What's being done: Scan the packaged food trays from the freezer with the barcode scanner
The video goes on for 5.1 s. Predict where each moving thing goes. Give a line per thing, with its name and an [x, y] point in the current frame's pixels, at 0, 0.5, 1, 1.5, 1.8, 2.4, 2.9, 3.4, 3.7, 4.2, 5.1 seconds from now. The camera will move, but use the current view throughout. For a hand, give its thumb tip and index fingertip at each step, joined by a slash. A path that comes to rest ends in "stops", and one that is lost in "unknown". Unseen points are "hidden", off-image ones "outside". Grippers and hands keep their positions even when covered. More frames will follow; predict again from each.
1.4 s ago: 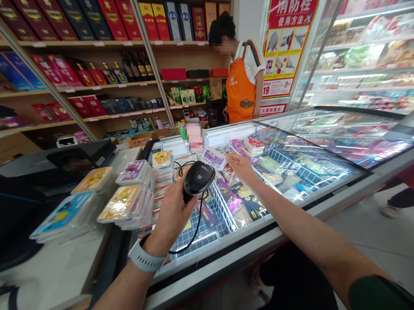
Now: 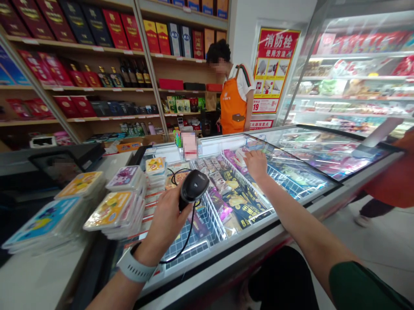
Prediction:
yellow-label food tray: [155, 164] [155, 164] [155, 164] [151, 164] [194, 161] [217, 167] [218, 165] [216, 165] [217, 166] [214, 167] [213, 167]
right hand: [244, 159]/[246, 157] [238, 160]/[238, 156] [170, 177]/[167, 162] [157, 175]/[150, 172] [195, 163]/[191, 159] [224, 171]/[223, 171] [224, 171]/[225, 170] [223, 172]/[224, 171] [222, 172]/[224, 171] [221, 173]/[221, 170] [219, 174]/[220, 171]

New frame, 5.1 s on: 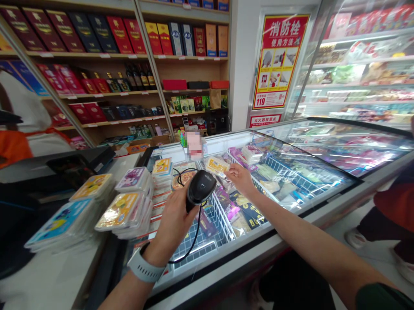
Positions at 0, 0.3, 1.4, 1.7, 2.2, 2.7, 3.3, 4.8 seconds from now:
yellow-label food tray: [217, 166] [215, 168] [262, 170] [258, 168] stops
yellow-label food tray: [162, 166] [162, 166] [162, 166] [162, 166] [162, 166] [159, 169] [199, 166] [212, 166]
right hand: [224, 172]/[226, 170] [222, 175]/[224, 173] [268, 173]/[265, 171] [266, 177]/[261, 173] [209, 176]/[204, 167] [163, 180]/[159, 169] [206, 165]/[205, 163] [219, 174]/[226, 172]

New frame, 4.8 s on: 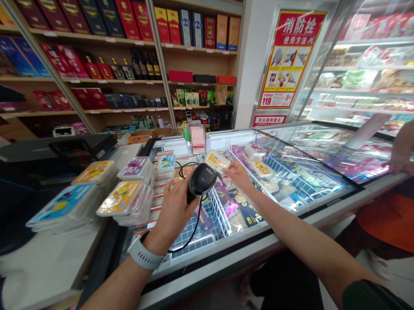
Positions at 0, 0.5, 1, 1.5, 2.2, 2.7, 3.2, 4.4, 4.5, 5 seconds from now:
yellow-label food tray: [217, 161] [217, 160] [217, 161] [231, 161] [265, 168] [263, 168] stops
blue-label food tray: [166, 161] [166, 161] [166, 161] [166, 161] [166, 161] [166, 161] [166, 161] [197, 162] [202, 162] [224, 161]
right hand: [222, 169]/[229, 169] [222, 170]/[229, 169] [222, 170]/[229, 169] [239, 167]/[242, 165] [273, 173]/[270, 172] [269, 174]/[265, 170] [216, 169]/[213, 158] [199, 165]/[197, 165] [210, 163]/[208, 162] [230, 169]/[234, 169]

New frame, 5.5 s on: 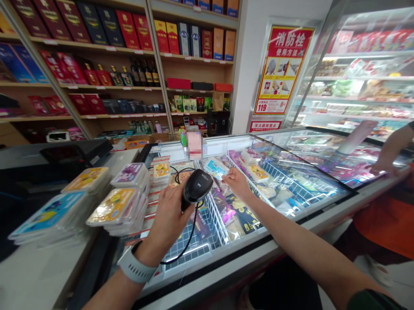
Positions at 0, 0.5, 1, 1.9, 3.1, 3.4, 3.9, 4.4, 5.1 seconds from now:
black barcode scanner: [197, 187] [197, 187] [198, 187] [199, 188] [205, 192] [211, 193] [213, 189] [217, 186] [217, 186]
blue-label food tray: [215, 168] [216, 169] [215, 169] [226, 165] [259, 172] stops
left hand: [192, 201]/[190, 181] [192, 201]/[192, 180] [192, 201]/[190, 180] [192, 203]/[192, 181] [190, 203]/[199, 183] [201, 203]/[207, 182] [207, 199]/[209, 180] [211, 197]/[212, 177] [211, 196]/[213, 176]
right hand: [222, 177]/[228, 176] [222, 177]/[228, 177] [221, 178]/[227, 177] [235, 173]/[238, 171] [260, 179]/[255, 176] [223, 220]/[214, 208] [185, 289]/[171, 267] [183, 298]/[167, 275] [183, 290]/[169, 271]

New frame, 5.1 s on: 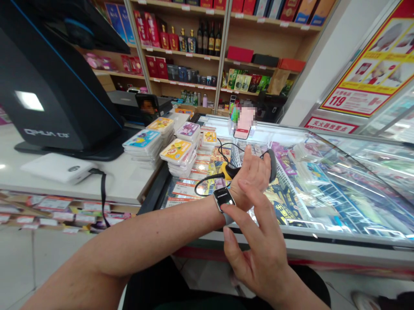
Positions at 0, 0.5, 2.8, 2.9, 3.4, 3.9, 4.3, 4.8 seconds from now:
black barcode scanner: [270, 165] [269, 165] [245, 156] [246, 156] [246, 156] [250, 159] stops
yellow-label food tray: [210, 136] [210, 136] hidden [255, 147] [273, 152] stops
left hand: [261, 172]/[268, 155] [261, 172]/[266, 155] [234, 166]/[240, 146] [233, 166]/[239, 147] [235, 167]/[242, 147] [238, 170]/[244, 150] stops
right hand: [232, 230]/[225, 210] [248, 215]/[244, 195] [241, 148]/[240, 144] [255, 151]/[253, 149] [275, 163]/[278, 162] [271, 163]/[275, 163] stops

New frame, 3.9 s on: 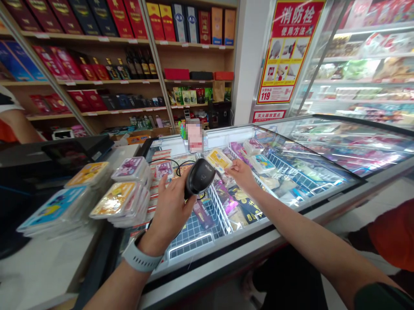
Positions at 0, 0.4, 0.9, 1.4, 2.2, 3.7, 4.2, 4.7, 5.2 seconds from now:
yellow-label food tray: [219, 161] [218, 161] [218, 161] [218, 161] [267, 159] [262, 159] stops
purple-label food tray: [163, 171] [163, 171] [163, 171] [163, 171] [163, 171] [163, 171] [182, 168] [202, 166] [221, 164]
right hand: [225, 170]/[230, 168] [224, 171]/[230, 169] [223, 171]/[230, 170] [224, 171]/[230, 169] [274, 164]/[270, 160] unknown

